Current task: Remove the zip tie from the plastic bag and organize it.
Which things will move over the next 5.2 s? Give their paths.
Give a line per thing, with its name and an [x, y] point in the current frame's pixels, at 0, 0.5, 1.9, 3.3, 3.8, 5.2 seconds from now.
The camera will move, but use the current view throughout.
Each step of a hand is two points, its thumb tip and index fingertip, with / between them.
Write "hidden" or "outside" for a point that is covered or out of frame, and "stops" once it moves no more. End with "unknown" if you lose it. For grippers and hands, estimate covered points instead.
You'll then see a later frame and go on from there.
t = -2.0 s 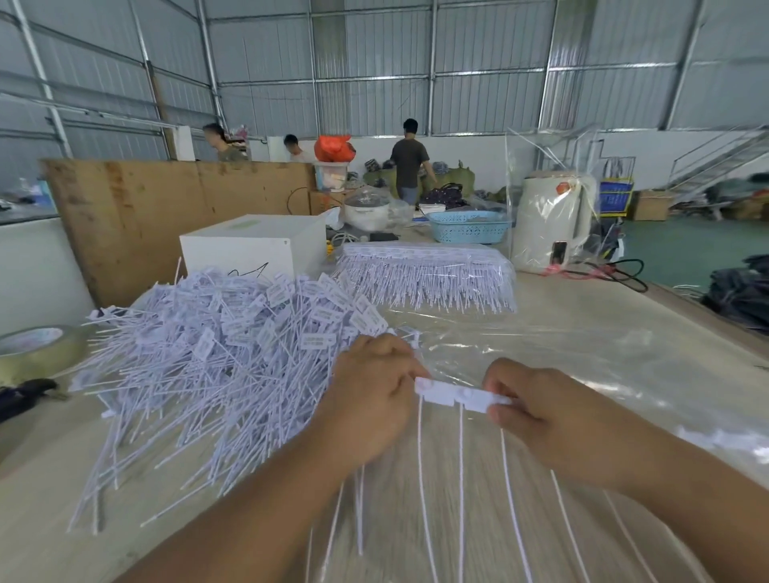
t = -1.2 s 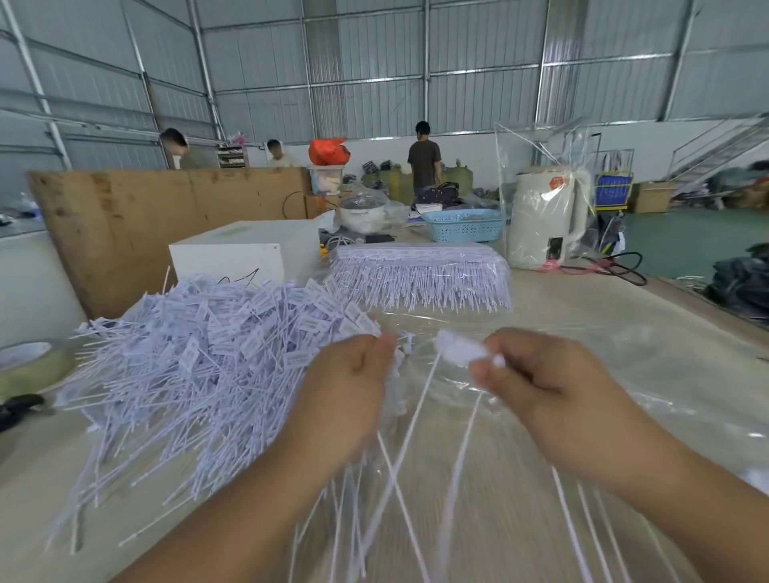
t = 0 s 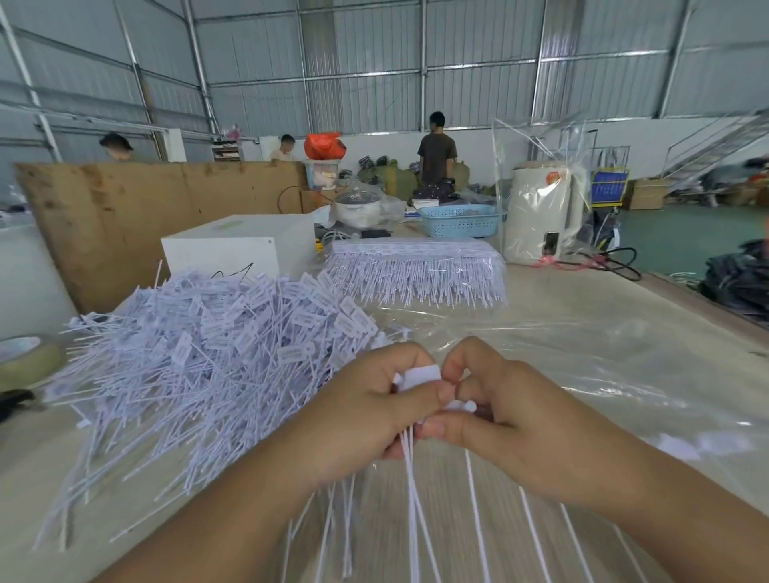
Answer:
small bunch of white tag zip ties: [430, 397] [438, 369] [434, 366] [456, 416] [428, 411] [431, 402]
left hand: [455, 378]/[436, 400] [401, 342]/[411, 334] [378, 334]/[379, 330] [494, 433]/[521, 398] [468, 434]/[458, 414] [466, 407]/[464, 379]
right hand: [417, 427]/[447, 395] [447, 343]/[492, 391] [477, 318]/[507, 366] [482, 420]/[461, 382] [453, 404]/[512, 427] [452, 413]/[441, 332]

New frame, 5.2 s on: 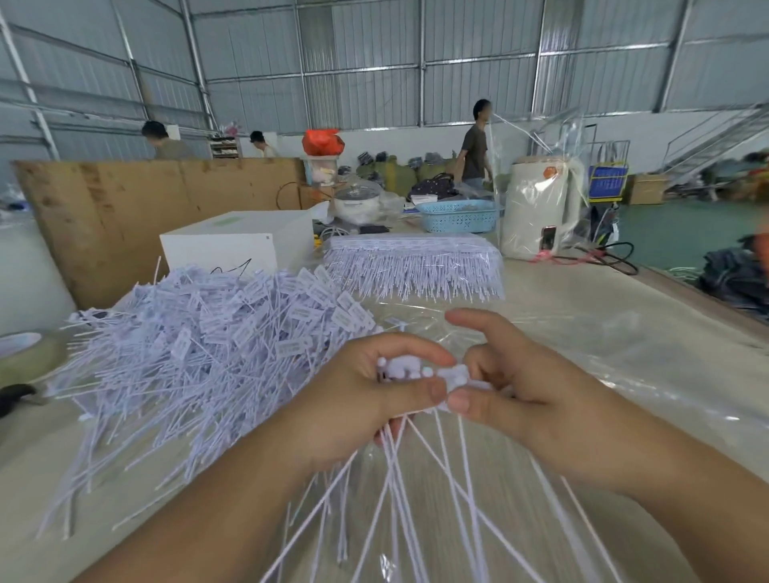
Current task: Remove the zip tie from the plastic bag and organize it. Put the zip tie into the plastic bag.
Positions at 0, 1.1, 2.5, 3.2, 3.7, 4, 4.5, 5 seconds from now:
small bunch of white tag zip ties: [423, 391] [422, 404] [428, 408] [502, 439] [429, 384] [358, 395] hidden hidden
clear plastic bag: [601, 367] [601, 367] [601, 367] [557, 343] [519, 314] [461, 318] stops
left hand: [456, 395]/[455, 368] [440, 402]/[409, 397] [444, 341]/[436, 364] [415, 366]/[412, 345] [416, 301]/[410, 317] [382, 299]/[373, 314] [344, 374]/[305, 306] [313, 337]/[313, 297]
right hand: [442, 401]/[433, 323] [430, 397]/[429, 366] [424, 372]/[451, 370] [516, 489]/[458, 424] [429, 367]/[422, 362] [391, 377]/[392, 389] [320, 387]/[371, 364] [347, 378]/[362, 353]

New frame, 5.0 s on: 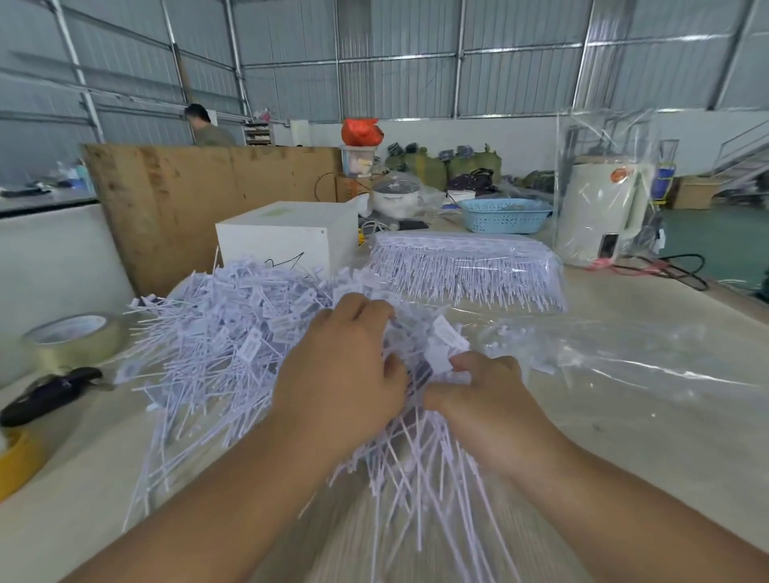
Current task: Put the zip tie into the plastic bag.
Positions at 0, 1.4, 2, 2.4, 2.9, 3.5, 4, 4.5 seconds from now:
clear plastic bag: [613, 367] [613, 367] [613, 367] [613, 367] [613, 367] [613, 367] [614, 463] [583, 474]
large bundle of white tag zip ties: [415, 385] [425, 320] [461, 312] [457, 302] [473, 320] [479, 314] [526, 294] [602, 342]
left hand: [393, 347]/[391, 303] [419, 348]/[431, 312] [378, 313]/[369, 312] [412, 268]/[443, 294] [417, 268]/[447, 299] [448, 314]/[482, 337] [493, 452]/[480, 440] [537, 442]/[496, 394]
right hand: [424, 392]/[436, 365] [388, 344]/[378, 343] [419, 331]/[429, 315] [428, 349]/[419, 319] [407, 313]/[413, 313] [439, 372]/[436, 338] [502, 368]/[492, 327] [610, 424]/[554, 376]

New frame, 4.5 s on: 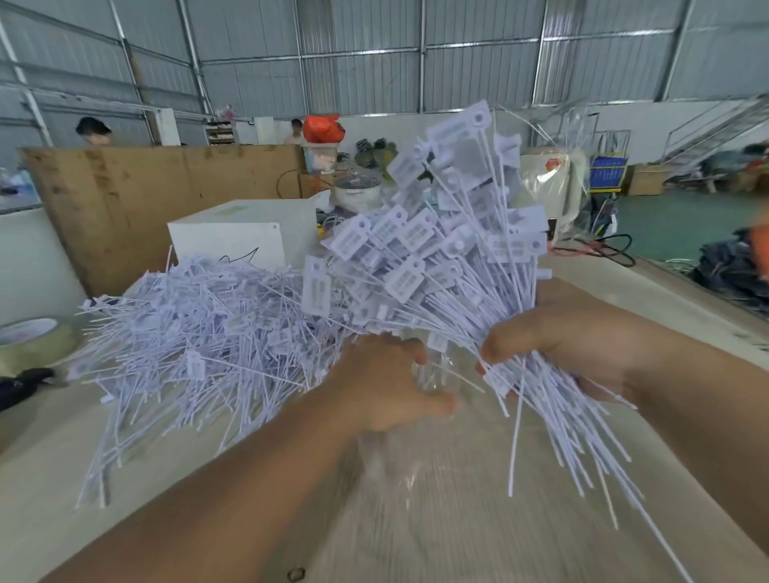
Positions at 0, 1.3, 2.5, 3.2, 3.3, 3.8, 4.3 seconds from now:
clear plastic bag: [481, 415] [611, 353] [536, 461] [612, 370] [604, 369] [565, 380] [545, 360]
large bundle of white tag zip ties: [481, 301] [508, 319] [564, 385] [511, 381] [499, 388] [481, 390] [445, 403]
left hand: [455, 397]/[428, 362] [475, 376]/[490, 358] [398, 293]/[402, 293] [389, 353]/[391, 361] [401, 302]/[396, 320] [411, 282]/[403, 287] [359, 246]/[368, 312]
right hand: [489, 367]/[457, 336] [494, 365]/[455, 360] [636, 497]/[594, 465] [557, 454]/[530, 362] [549, 459]/[520, 369] [517, 437]/[507, 349] [495, 445]/[477, 351]

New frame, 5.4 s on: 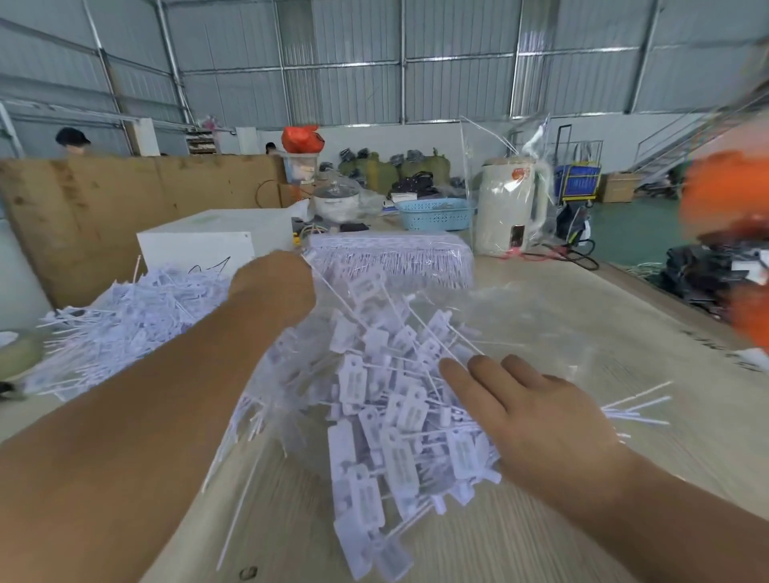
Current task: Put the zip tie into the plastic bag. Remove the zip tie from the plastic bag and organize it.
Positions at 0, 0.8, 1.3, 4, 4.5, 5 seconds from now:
clear plastic bag: [457, 343] [428, 308] [410, 311] [434, 390] stops
large bundle of white tag zip ties: [415, 403] [396, 339] [388, 310] [338, 330] stops
left hand: [288, 280]/[292, 281] [447, 365]/[441, 358] [376, 434]/[380, 413] [277, 308]/[264, 323] [227, 319]/[180, 295] [236, 336]/[215, 320]

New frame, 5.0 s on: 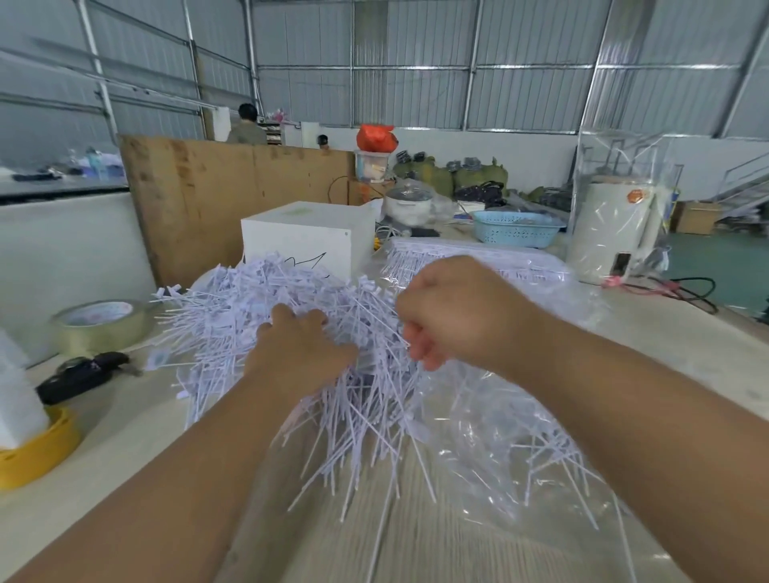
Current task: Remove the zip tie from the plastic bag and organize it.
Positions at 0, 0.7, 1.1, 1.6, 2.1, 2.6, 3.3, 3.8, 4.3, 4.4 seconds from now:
large bundle of white tag zip ties: [354, 367] [352, 361] [369, 349] [395, 319] [444, 308] [530, 324] [585, 352] [606, 372] [575, 371] [571, 366]
left hand: [350, 343]/[324, 321] [333, 327]/[329, 343] [350, 321]/[346, 337] [410, 333]/[427, 311] [362, 276]/[379, 301] [345, 359]/[322, 335] [513, 275]/[521, 331] [508, 263]/[534, 305] [508, 268]/[498, 281] [517, 276]/[476, 274]
right hand: [400, 320]/[412, 336] [344, 303]/[362, 328] [343, 304]/[341, 315] [372, 294]/[375, 296] [413, 276]/[428, 275] [496, 295]/[501, 286] [533, 318]/[534, 320] [523, 312]/[508, 340] [531, 362]/[512, 363] [530, 357]/[508, 356]

